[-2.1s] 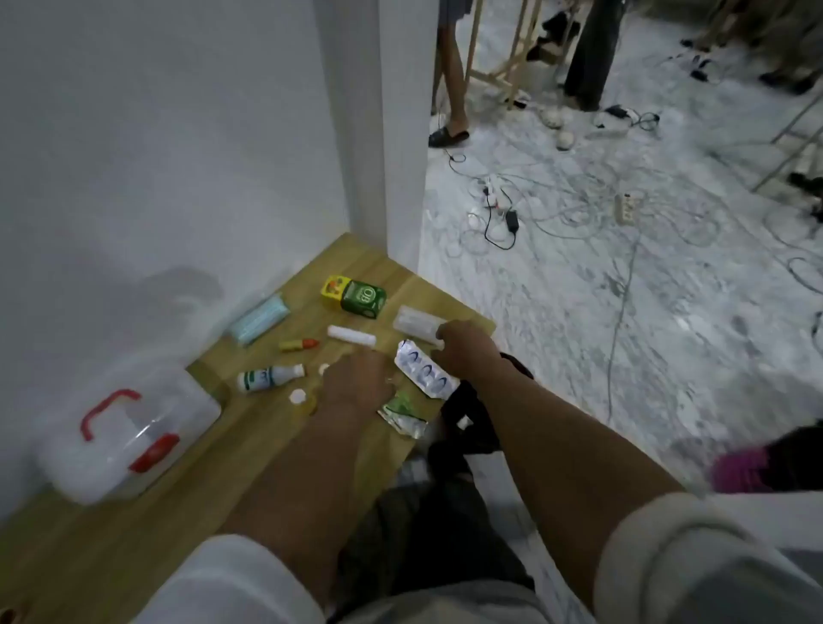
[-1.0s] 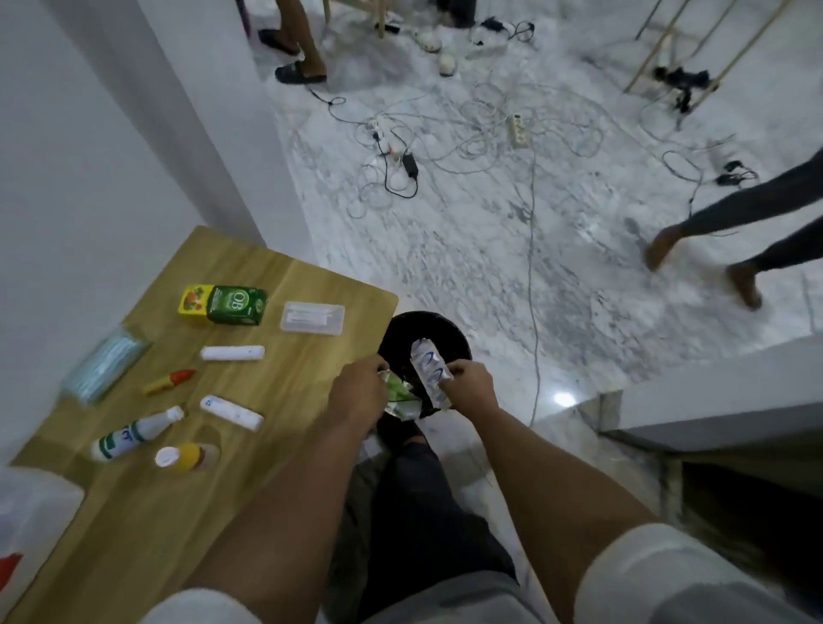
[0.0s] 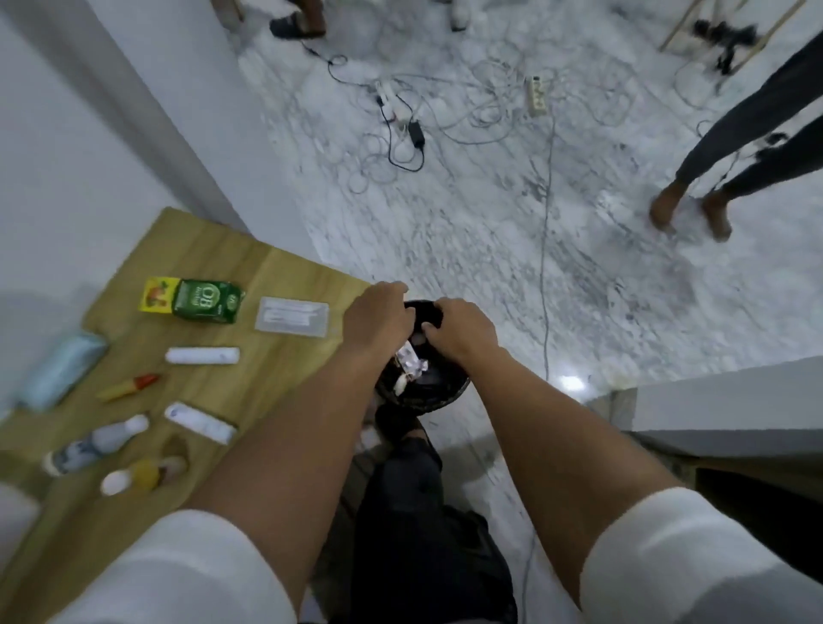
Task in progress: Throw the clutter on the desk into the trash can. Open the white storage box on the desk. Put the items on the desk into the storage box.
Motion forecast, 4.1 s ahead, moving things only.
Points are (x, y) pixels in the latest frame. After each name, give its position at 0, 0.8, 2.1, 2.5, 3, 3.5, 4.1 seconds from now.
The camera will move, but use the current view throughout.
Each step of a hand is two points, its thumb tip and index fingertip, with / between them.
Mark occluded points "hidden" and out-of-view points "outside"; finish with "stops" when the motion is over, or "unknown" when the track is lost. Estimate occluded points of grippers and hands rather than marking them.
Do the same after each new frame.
white storage box with red-handled lid: (10, 528) (17, 483) (26, 525) (22, 531) (50, 515) (70, 490) (57, 497)
left hand: (409, 305)/(404, 288) outside outside outside outside outside outside
right hand: (425, 324)/(437, 315) outside outside outside outside outside outside

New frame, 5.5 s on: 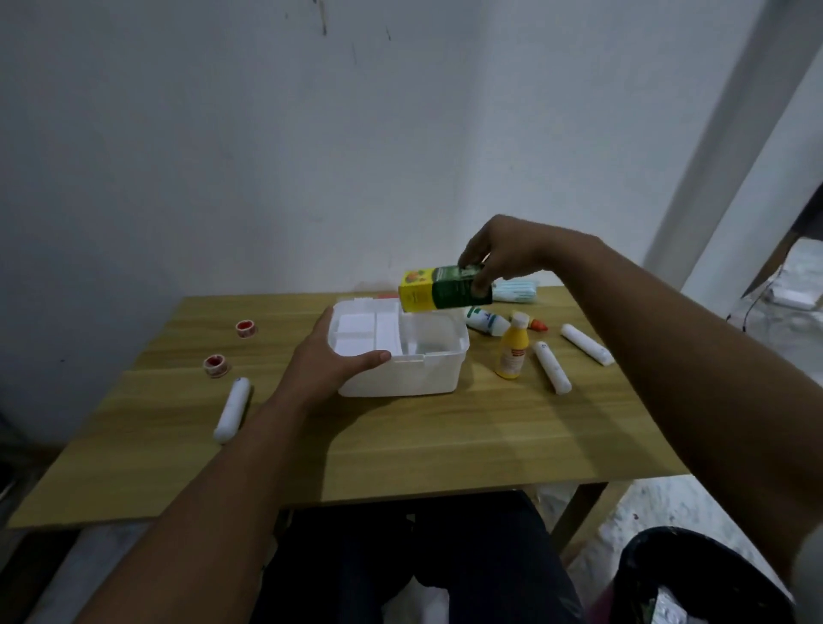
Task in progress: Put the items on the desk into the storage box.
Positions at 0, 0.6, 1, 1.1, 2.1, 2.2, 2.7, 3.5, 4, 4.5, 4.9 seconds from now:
green and yellow carton: (445, 288) (439, 324) (407, 333) (407, 333) (413, 343) stops
clear plastic case: (685, 383) (685, 383) (685, 383) (685, 383) hidden hidden (594, 287) (409, 337) stops
right hand: (479, 290)/(463, 268) (467, 314)/(447, 300) (408, 350)/(402, 331) (403, 350)/(399, 333) (616, 340)/(627, 339) (640, 373)/(656, 363) (615, 312)/(623, 300) (411, 349)/(407, 326) (401, 348)/(401, 324) (486, 265)/(481, 264) (516, 302)/(513, 278)

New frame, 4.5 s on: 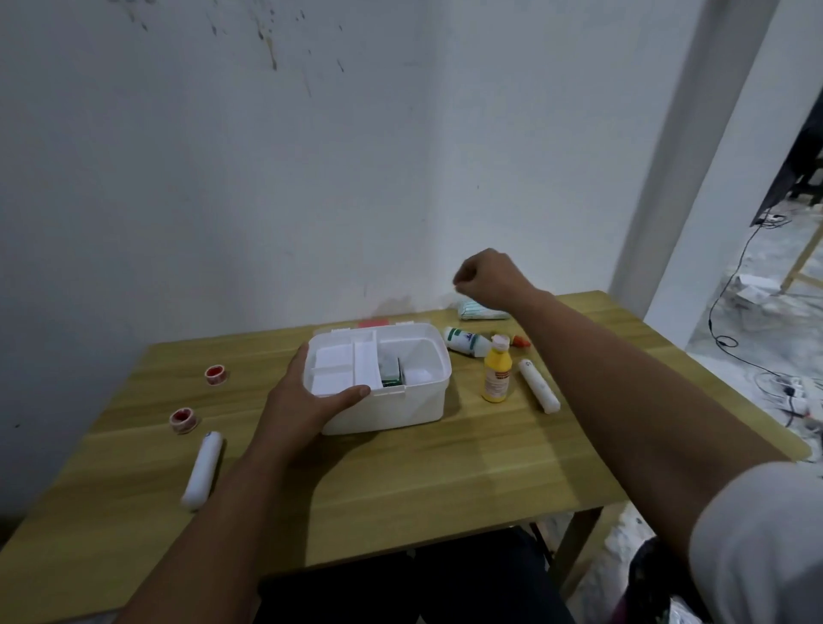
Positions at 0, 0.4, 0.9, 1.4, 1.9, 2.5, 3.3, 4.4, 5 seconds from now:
pack of blue face masks: (481, 310) (482, 306) (487, 292) (429, 352) (415, 373) (396, 387) hidden hidden hidden
yellow bottle with white cap: (496, 371) (496, 371) (496, 371) (496, 371) (496, 371) (496, 371) (496, 371) (416, 353) (418, 362)
right hand: (461, 287)/(456, 286) (496, 319)/(491, 295) (497, 300)/(503, 289) (445, 347)/(434, 327) (417, 376)/(421, 353) (414, 383)/(405, 383) (409, 359)/(407, 355) (427, 317)/(421, 305) (472, 303)/(468, 302)

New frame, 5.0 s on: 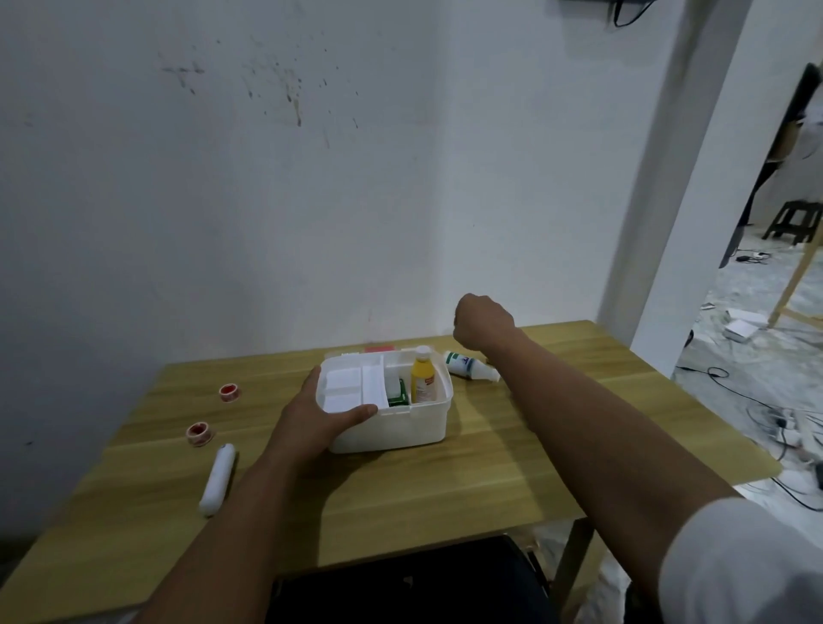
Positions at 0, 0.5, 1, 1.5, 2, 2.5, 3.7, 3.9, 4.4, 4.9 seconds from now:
white bottle with green-blue label: (469, 367) (468, 364) (455, 294) (429, 379) stops
small yellow tube with red cap: (511, 366) (511, 366) (511, 366) (507, 364) (503, 363) (500, 362) (406, 375) (408, 391) (411, 393) (414, 395)
right hand: (469, 328)/(465, 327) (491, 385)/(491, 370) (463, 270)/(463, 257) (426, 367)/(419, 350) (428, 368)/(423, 350) (505, 362)/(509, 354) (400, 355)/(389, 346) (404, 375)/(394, 368) (410, 393)/(403, 388) (508, 383)/(522, 364)

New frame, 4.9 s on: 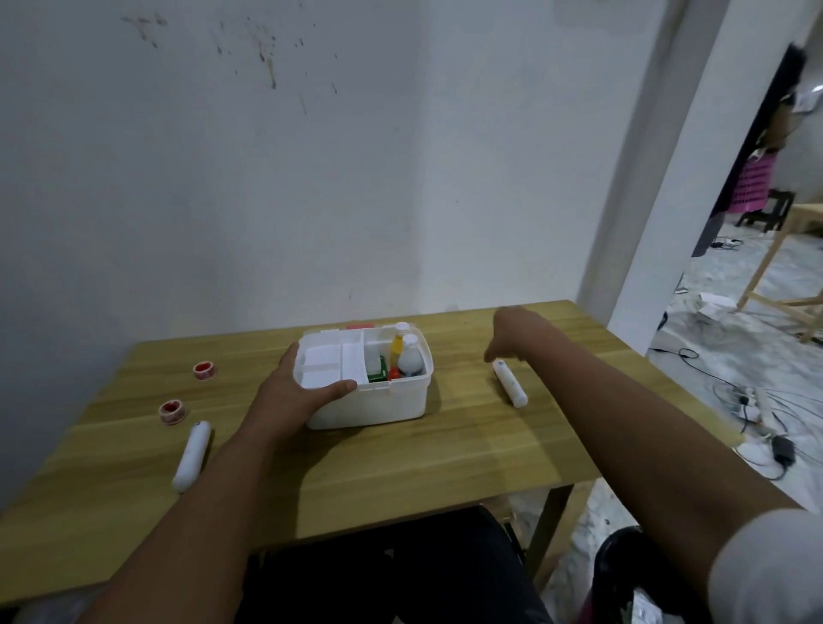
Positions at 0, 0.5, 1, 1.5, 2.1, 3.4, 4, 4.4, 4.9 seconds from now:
white gauze roll: (525, 361) (521, 368) (511, 356) (439, 320) (424, 326) (409, 370) (412, 358) (414, 352) (414, 352)
white gauze roll with blue print: (509, 382) (508, 373) (507, 364) (430, 331) (409, 326) (392, 356) (401, 357) stops
red and white tape roll: (171, 412) (171, 412) (171, 412) (171, 412) (171, 412) (171, 412) (171, 412) (185, 397) (201, 381)
left hand: (355, 382)/(310, 339) (353, 381)/(312, 337) (354, 384)/(311, 339) (355, 382)/(311, 339) (353, 382)/(316, 341) (353, 381)/(316, 341) (351, 374)/(316, 338) (180, 404)/(164, 395) (207, 383)/(189, 360)
right hand: (487, 360)/(501, 341) (500, 355)/(524, 362) (505, 356)/(518, 362) (422, 325)/(435, 295) (399, 336)/(415, 304) (420, 350)/(408, 345) (394, 367)/(423, 324) (388, 386)/(408, 328) (386, 375)/(404, 318)

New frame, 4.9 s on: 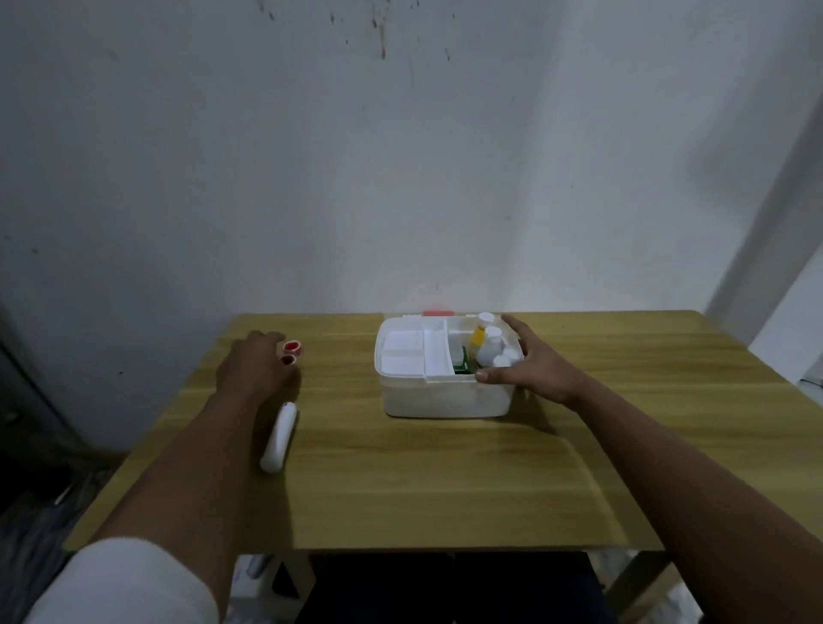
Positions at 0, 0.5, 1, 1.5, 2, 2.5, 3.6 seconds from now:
white gauze roll: (279, 436) (279, 436) (279, 436) (279, 436) (279, 436) (279, 436) (436, 352)
red and white tape roll: (288, 360) (288, 359) (291, 365) (321, 365) (354, 365) (389, 365) hidden
red and white tape roll: (292, 347) (299, 357) (302, 365) (415, 339) (414, 357) (409, 360) hidden
left hand: (294, 364)/(279, 338) (307, 368)/(302, 359) (307, 363)/(302, 349) (422, 343)/(416, 331) (413, 356)/(404, 352) (296, 379)/(280, 386) (443, 313)/(421, 323)

